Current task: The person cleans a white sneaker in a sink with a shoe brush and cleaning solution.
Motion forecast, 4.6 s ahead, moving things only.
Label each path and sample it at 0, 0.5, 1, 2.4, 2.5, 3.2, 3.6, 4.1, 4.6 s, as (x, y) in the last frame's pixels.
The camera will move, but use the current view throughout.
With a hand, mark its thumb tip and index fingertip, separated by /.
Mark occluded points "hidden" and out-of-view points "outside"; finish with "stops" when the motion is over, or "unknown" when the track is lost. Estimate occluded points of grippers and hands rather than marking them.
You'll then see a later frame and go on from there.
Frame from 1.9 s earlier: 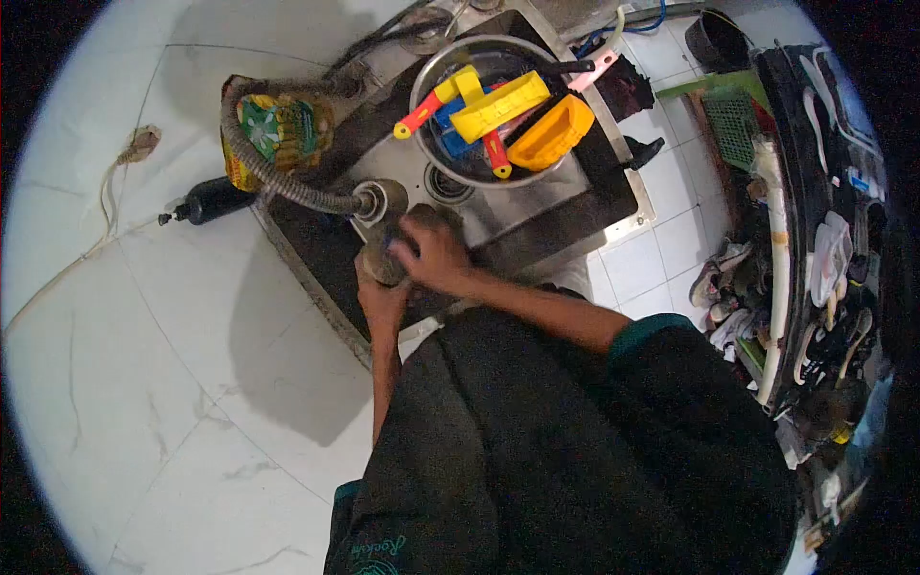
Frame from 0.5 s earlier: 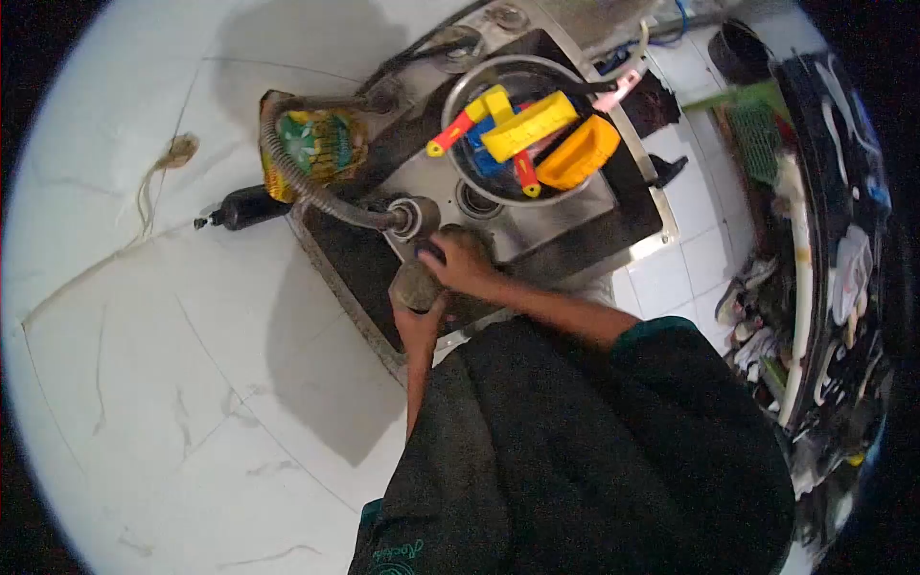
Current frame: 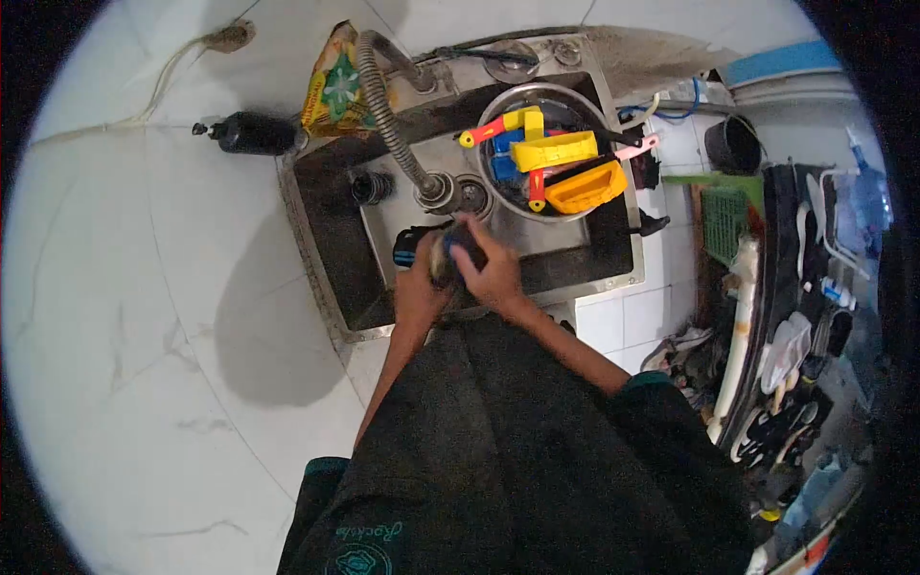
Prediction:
black sneaker with white sole: (438, 259) (442, 270) (445, 266) (457, 217) (463, 222) (468, 213) (476, 217) (471, 227) (468, 225)
black shoe brush with blue bristles: (461, 246) (474, 249) (480, 244) hidden (818, 106) (725, 213) (453, 206) (400, 227) (400, 228)
flexible metal faucet hose: (385, 122) (385, 122) (385, 122) (385, 122) (385, 122) (385, 122) (365, 121) (342, 133) (339, 132)
left hand: (456, 279)/(436, 231) (441, 298)/(435, 255) (446, 294)/(430, 249) (444, 220)/(418, 202) (450, 220)/(416, 206) (453, 205)/(432, 197) (450, 210)/(439, 200) (439, 207)/(420, 186) (429, 204)/(425, 205)

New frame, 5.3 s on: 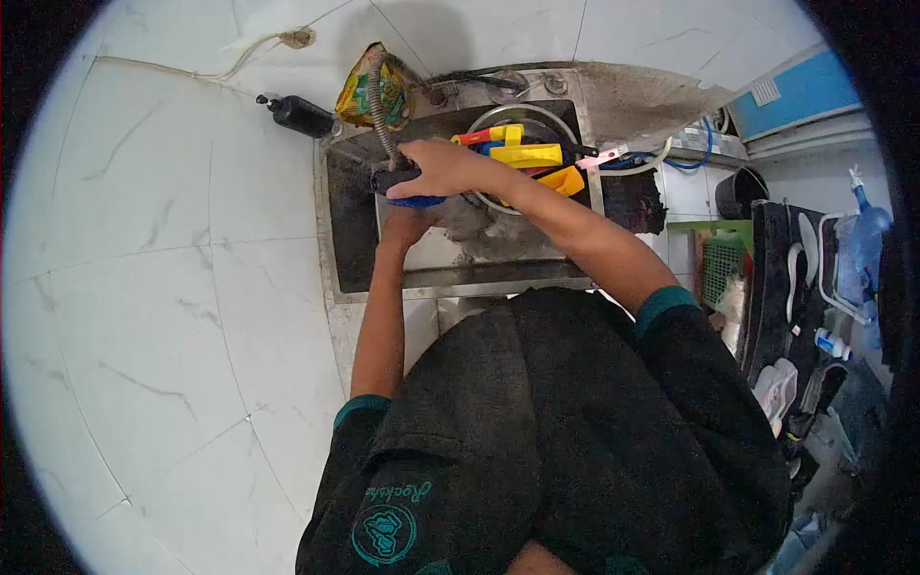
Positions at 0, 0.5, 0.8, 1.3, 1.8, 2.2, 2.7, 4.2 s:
black sneaker with white sole: (457, 214) (464, 216) (468, 217) (459, 215) (453, 216) (458, 220) (447, 241) (425, 240)
black shoe brush with blue bristles: (407, 188) (412, 188) (408, 187) (408, 187) (409, 188) (410, 188) (443, 198) (444, 218)
left hand: (439, 218)/(425, 181) (451, 205)/(435, 165) (456, 199)/(440, 165) (446, 213)/(436, 172) (442, 212)/(435, 180) (455, 204)/(440, 172) (451, 218)/(420, 195) (427, 251)/(410, 230)
right hand: (391, 196)/(401, 166) (394, 200)/(405, 168) (393, 199)/(404, 161) (394, 198)/(404, 160) (395, 199)/(402, 157) (396, 200)/(405, 159) (435, 204)/(446, 171) (427, 220)/(447, 209)

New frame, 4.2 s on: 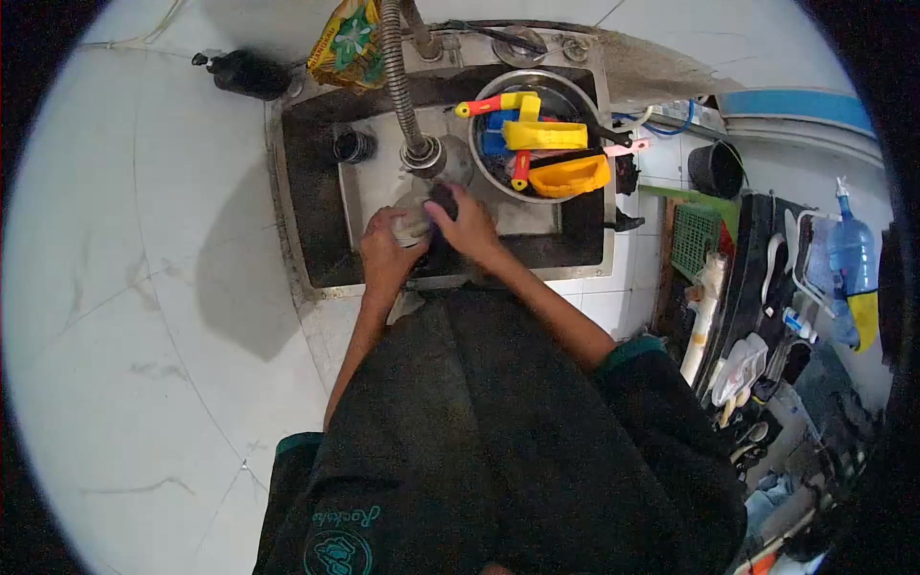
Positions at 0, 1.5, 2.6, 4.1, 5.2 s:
black sneaker with white sole: (417, 227) (424, 203) (419, 221) (401, 225) (412, 224)
left hand: (420, 240)/(398, 215) (432, 233)/(422, 180) (427, 254)/(414, 200) (412, 250)/(381, 217) (409, 251)/(381, 210)
right hand: (425, 207)/(443, 190) (444, 208)/(456, 191) (427, 213)/(441, 192) (415, 214)/(431, 203) (426, 205)/(444, 201)

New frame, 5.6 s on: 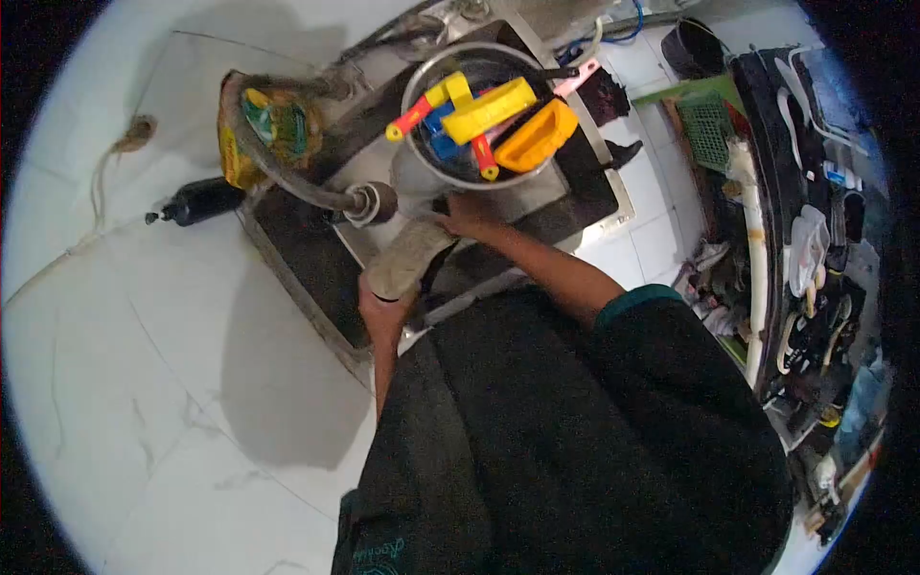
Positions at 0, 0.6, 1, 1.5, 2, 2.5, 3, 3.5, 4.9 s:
black sneaker with white sole: (407, 257) (410, 197) (412, 197) (395, 191) (376, 243) (383, 254) (385, 253) (392, 262) (377, 275)
black shoe brush with blue bristles: (443, 207) (513, 209) (443, 248) (406, 253) (461, 239) (450, 249) (477, 230) (453, 233) (409, 266)
flexible metal faucet hose: (273, 168) (273, 168) (273, 168) (236, 172) (247, 182) stops
left hand: (417, 283)/(378, 263) (425, 226)/(385, 197) (431, 216)/(404, 188) (414, 227)/(379, 195) (397, 272)/(339, 265) (365, 291)/(345, 291) (398, 287)/(347, 277) (413, 280)/(353, 262) (387, 292)/(354, 283)
right hand: (430, 216)/(445, 189) (502, 204)/(523, 198) (427, 254)/(433, 172) (391, 268)/(378, 199) (440, 240)/(453, 218) (428, 250)/(448, 227) (458, 228)/(471, 219) (435, 229)/(448, 214) (397, 276)/(378, 248)

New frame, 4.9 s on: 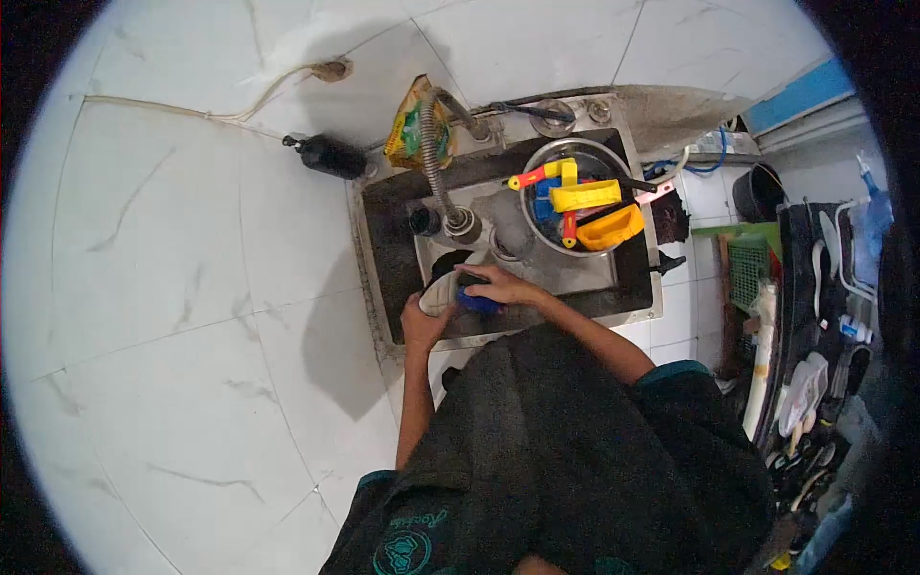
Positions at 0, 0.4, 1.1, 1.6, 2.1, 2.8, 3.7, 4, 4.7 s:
black sneaker with white sole: (446, 287) (457, 292) (462, 287) (470, 284) (485, 283) (482, 280) (486, 272) (493, 260) (500, 249)
black shoe brush with blue bristles: (476, 290) (485, 272) (486, 263) (481, 279) (507, 264) (500, 265) (504, 252) (534, 261) (537, 264)
left hand: (449, 303)/(423, 286) (456, 299)/(439, 277) (462, 294)/(445, 275) (476, 295)/(468, 264) (489, 297)/(481, 261) (490, 293)/(479, 258) (490, 280)/(482, 251) (490, 265)/(471, 245) (502, 264)/(490, 236)
right hand: (465, 293)/(456, 267) (472, 267)/(483, 254) (476, 259)/(487, 257) (474, 280)/(486, 261) (495, 266)/(509, 251) (490, 260)/(507, 244) (495, 248)/(511, 246) (528, 249)/(545, 237) (533, 255)/(540, 247)

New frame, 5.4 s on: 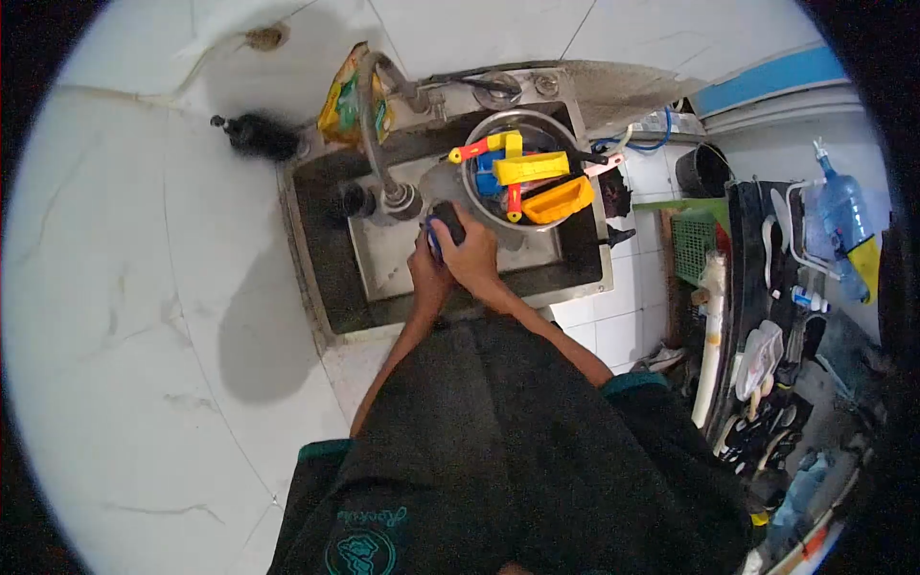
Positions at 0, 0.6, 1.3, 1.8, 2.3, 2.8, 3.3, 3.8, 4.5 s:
black sneaker with white sole: (431, 241) (430, 241) (413, 263) (422, 267) (435, 276) (444, 260) (438, 265) (429, 267) (437, 247)
black shoe brush with blue bristles: (444, 226) (445, 215) (441, 253) (431, 243) (438, 248) (448, 227) (444, 221) (432, 236) (486, 245)
left hand: (453, 241)/(432, 219) (447, 247)/(418, 222) (427, 267)/(404, 244) (418, 255)/(408, 244) (431, 267)/(423, 231) (436, 266)/(430, 238) (430, 267)/(423, 233) (425, 261)/(420, 231) (422, 235)/(411, 223)
right hand: (436, 223)/(453, 203) (434, 223)/(453, 204) (430, 254)/(450, 229) (423, 238)/(443, 215) (427, 250)/(444, 230) (438, 225)/(457, 213) (431, 225)/(448, 216) (425, 229)/(445, 216) (476, 239)/(493, 234)

